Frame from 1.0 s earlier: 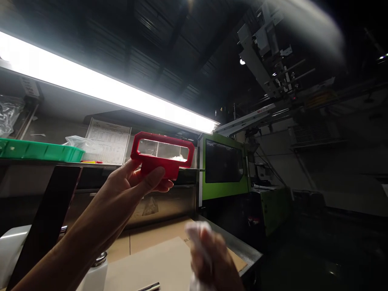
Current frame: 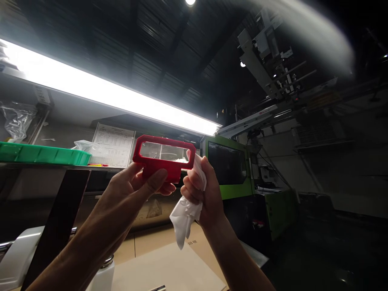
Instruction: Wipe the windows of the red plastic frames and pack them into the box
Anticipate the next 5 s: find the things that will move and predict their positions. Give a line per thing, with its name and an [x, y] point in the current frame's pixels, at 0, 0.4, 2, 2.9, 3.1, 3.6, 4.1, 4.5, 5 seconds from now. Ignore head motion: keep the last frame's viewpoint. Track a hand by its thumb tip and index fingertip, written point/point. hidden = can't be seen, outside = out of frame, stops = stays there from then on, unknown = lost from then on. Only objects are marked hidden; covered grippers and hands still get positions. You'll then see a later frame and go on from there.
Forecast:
red plastic window frame: [164, 157] [166, 158] [166, 161] [154, 182] outside outside outside outside outside
white wiping cloth: [187, 206] [187, 206] [166, 174] [198, 208] [195, 250] outside outside outside outside
roll of clear protective film: [21, 255] [21, 255] [21, 255] [21, 255] [21, 255] [21, 255] [12, 265] [17, 261] [24, 258]
left hand: [168, 172]/[168, 159] [171, 173]/[170, 164] [169, 190]/[162, 183] [157, 197]/[157, 193] outside outside outside outside outside
right hand: [202, 157]/[189, 163] [199, 154]/[188, 162] [154, 185]/[163, 181] [176, 207]/[191, 232] [171, 244]/[181, 261] [36, 285]/outside outside outside outside

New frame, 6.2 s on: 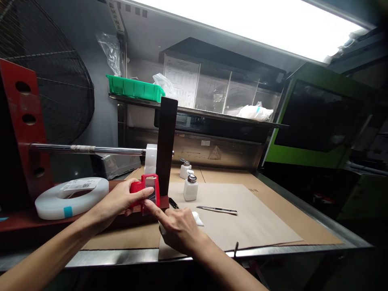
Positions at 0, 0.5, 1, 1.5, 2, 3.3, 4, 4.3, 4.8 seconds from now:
red plastic window frame: [147, 195] [147, 195] [146, 195] [144, 197] [144, 198] [157, 212] [127, 194] [131, 193] [146, 195]
white wiping cloth: [195, 220] [191, 206] [228, 211] [183, 173] [190, 171] [188, 206] [170, 193] [167, 196] [171, 224]
metal scalpel: [217, 210] [217, 210] [214, 207] [169, 173] [160, 176] [221, 212] stops
left hand: [157, 186]/[148, 191] [156, 189]/[149, 190] [151, 178]/[144, 192] [148, 179]/[144, 191] [149, 180]/[146, 190] [151, 198]/[146, 203] [118, 186]/[116, 184] [119, 185]/[120, 182] [145, 182]/[136, 184]
right hand: [164, 222]/[146, 202] [187, 206]/[193, 207] [215, 208]/[216, 204] [178, 172]/[173, 174] [171, 174]/[168, 179] [165, 214]/[167, 214] [155, 173]/[163, 182] [152, 178]/[155, 182] [150, 211]/[155, 214]

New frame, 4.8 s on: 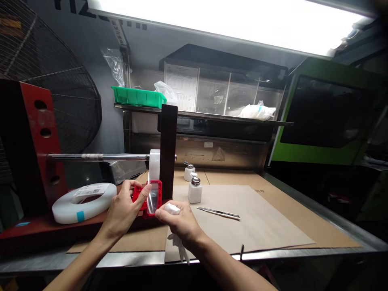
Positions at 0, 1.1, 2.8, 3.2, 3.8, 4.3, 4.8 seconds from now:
red plastic window frame: [150, 198] [149, 198] [147, 199] [145, 201] [143, 204] [127, 230] hidden
white wiping cloth: [175, 226] [165, 212] [221, 207] [208, 187] [173, 187] [220, 211] outside
metal scalpel: [219, 213] [219, 213] [217, 210] [195, 183] [161, 181] [211, 212] [209, 252]
right hand: [155, 214]/[159, 216] [159, 216]/[150, 203] [215, 207]/[217, 206] [200, 188]/[198, 185] [173, 180]/[167, 183] [214, 209]/[211, 210] outside

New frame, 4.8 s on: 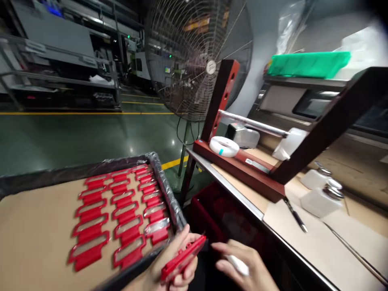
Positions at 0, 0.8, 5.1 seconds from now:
red plastic window frame: [184, 258] [76, 288] hidden
white wiping cloth: [237, 264] [101, 265] hidden
left hand: [190, 224]/[203, 246] [81, 251]/[82, 255] unknown
right hand: [225, 265]/[218, 255] [88, 283]/[92, 285] unknown

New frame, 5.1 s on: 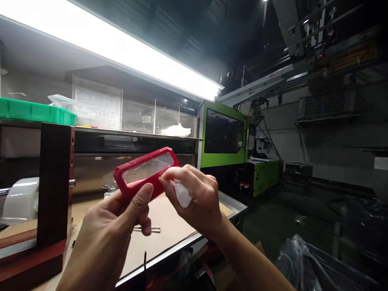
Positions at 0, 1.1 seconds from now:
red plastic window frame: [147, 174] [109, 116]
white wiping cloth: [182, 194] [176, 153]
left hand: [156, 187]/[151, 196] [114, 136]/[109, 161]
right hand: [165, 183]/[161, 183] [159, 89]/[161, 107]

